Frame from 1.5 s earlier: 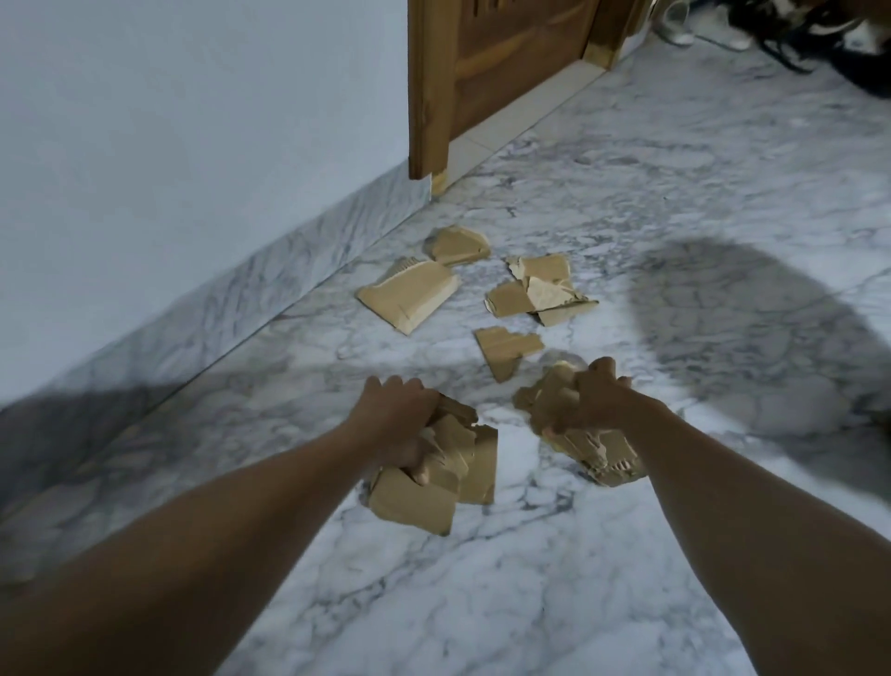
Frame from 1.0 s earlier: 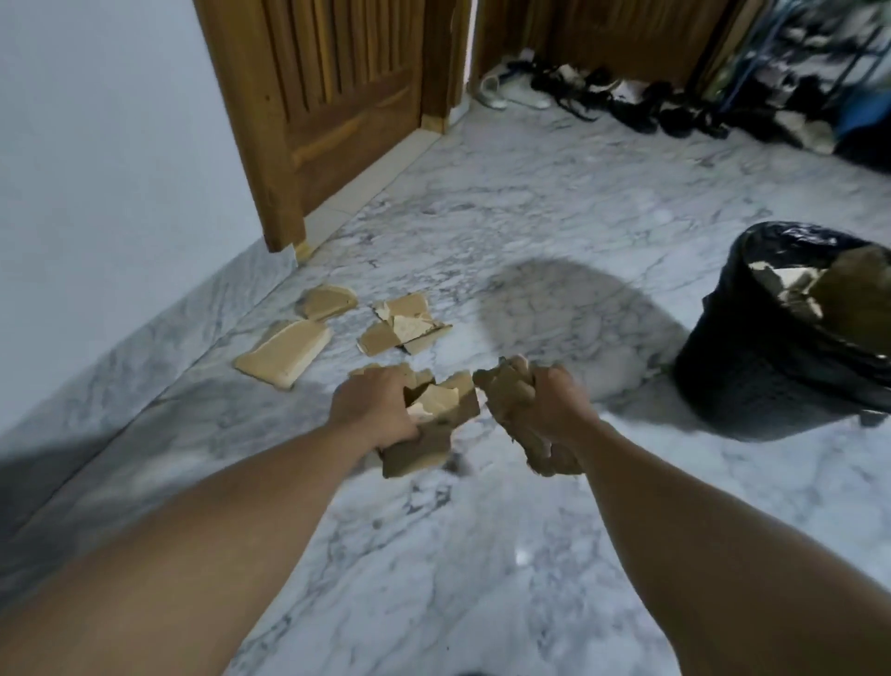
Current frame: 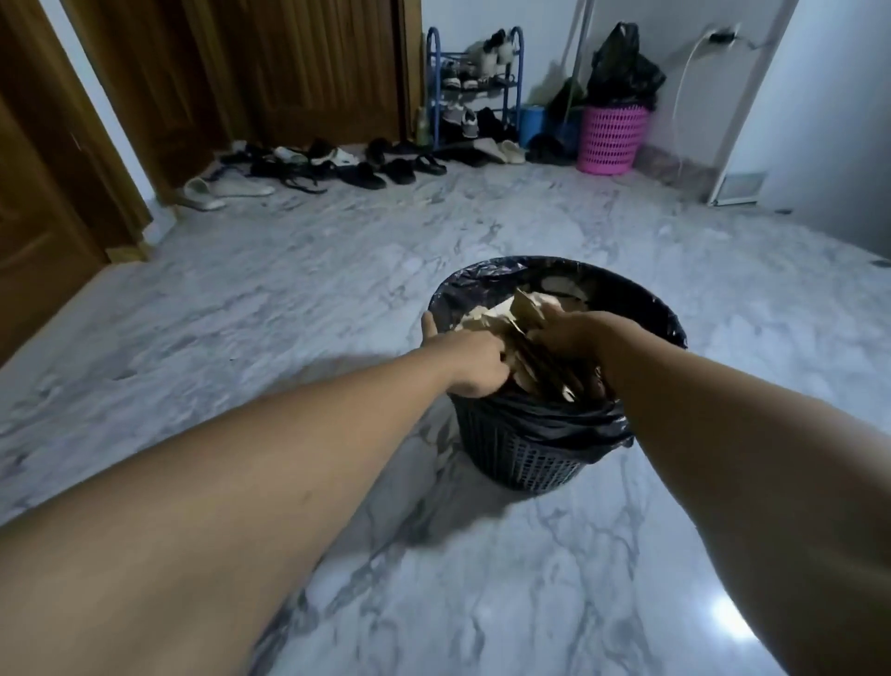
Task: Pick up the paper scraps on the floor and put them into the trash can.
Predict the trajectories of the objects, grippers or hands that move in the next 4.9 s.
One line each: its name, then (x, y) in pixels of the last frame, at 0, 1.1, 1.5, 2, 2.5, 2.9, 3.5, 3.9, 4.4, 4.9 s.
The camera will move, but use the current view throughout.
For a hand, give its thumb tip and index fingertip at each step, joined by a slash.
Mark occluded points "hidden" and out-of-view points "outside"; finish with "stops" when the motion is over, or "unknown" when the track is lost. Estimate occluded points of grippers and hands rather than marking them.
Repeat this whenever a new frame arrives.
large flat cardboard scraps: outside outside outside outside outside outside outside outside (367, 207) (511, 266)
bunch of small cardboard scraps: (80, 591) (80, 591) (80, 591) (86, 585) (110, 595) (131, 625) (83, 586) (139, 453) (457, 201) (626, 252)
left hand: (500, 359)/(497, 351) outside outside outside outside outside outside outside (364, 204)/(343, 183) (512, 269)/(499, 226)
right hand: (523, 333)/(535, 306) outside outside outside/(15, 648) (53, 664)/(108, 601) (68, 651)/(101, 638) (20, 636)/(96, 551) (64, 474)/(135, 414) (438, 187)/(462, 152) (628, 219)/(640, 200)

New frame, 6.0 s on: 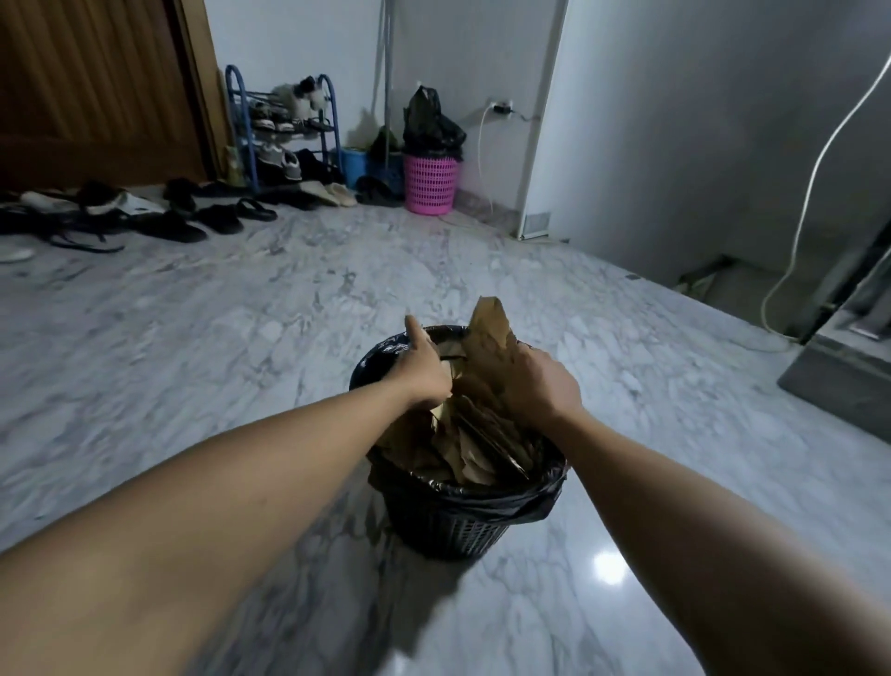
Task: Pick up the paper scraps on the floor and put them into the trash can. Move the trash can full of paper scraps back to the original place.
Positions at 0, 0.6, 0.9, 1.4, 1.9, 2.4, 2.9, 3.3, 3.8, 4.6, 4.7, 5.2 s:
black trash can with liner: (459, 446) (459, 446) (461, 447) (477, 413) (475, 395) (495, 302) outside outside outside (396, 21) (399, 27) (429, 53)
left hand: (437, 373)/(404, 309) (454, 413)/(412, 369) (418, 392)/(391, 359) (434, 387)/(408, 350) (446, 384)/(397, 330) (461, 192)/(397, 147) outside outside outside outside outside outside
right hand: (512, 378)/(509, 372) (492, 425)/(498, 424) (528, 405)/(562, 380) (539, 384)/(585, 364) (523, 385)/(569, 352) (577, 215)/(639, 202) outside outside outside outside outside outside

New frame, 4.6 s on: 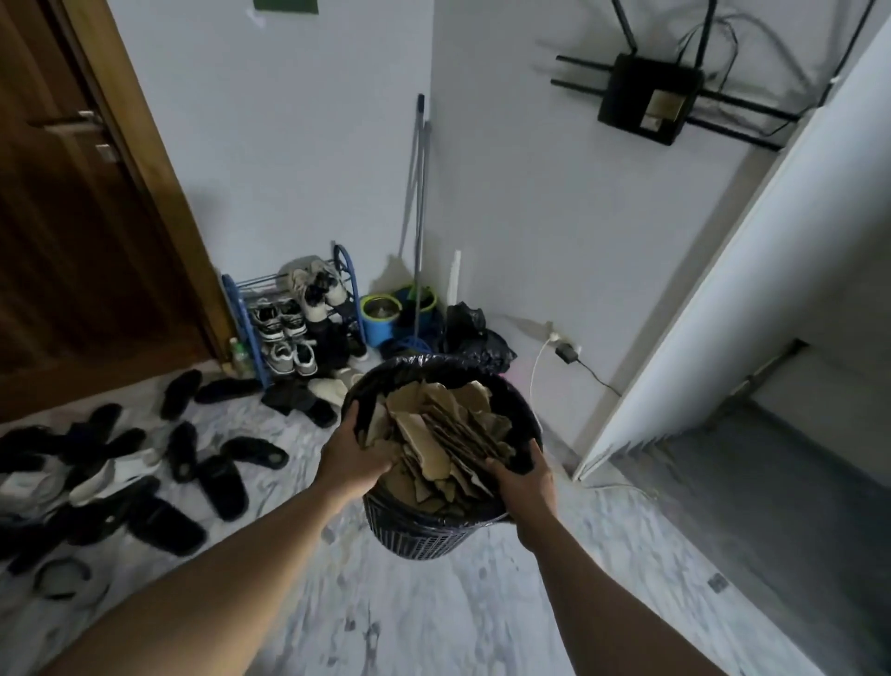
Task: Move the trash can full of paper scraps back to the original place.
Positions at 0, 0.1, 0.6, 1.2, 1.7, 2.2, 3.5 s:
black trash can with liner: (439, 453) (441, 426) (483, 356) (501, 366) (491, 423) (514, 435) (541, 433)
left hand: (401, 453)/(359, 399) (405, 420)/(370, 373) (463, 335)/(438, 311) (486, 336)/(484, 325) (468, 404)/(470, 383) (492, 423)/(492, 403) (505, 438)/(515, 401)
right hand: (483, 460)/(519, 435) (484, 433)/(521, 415) (513, 359)/(548, 361) (529, 373)/(557, 389) (511, 433)/(527, 452) (531, 443)/(543, 463) (526, 459)/(565, 460)

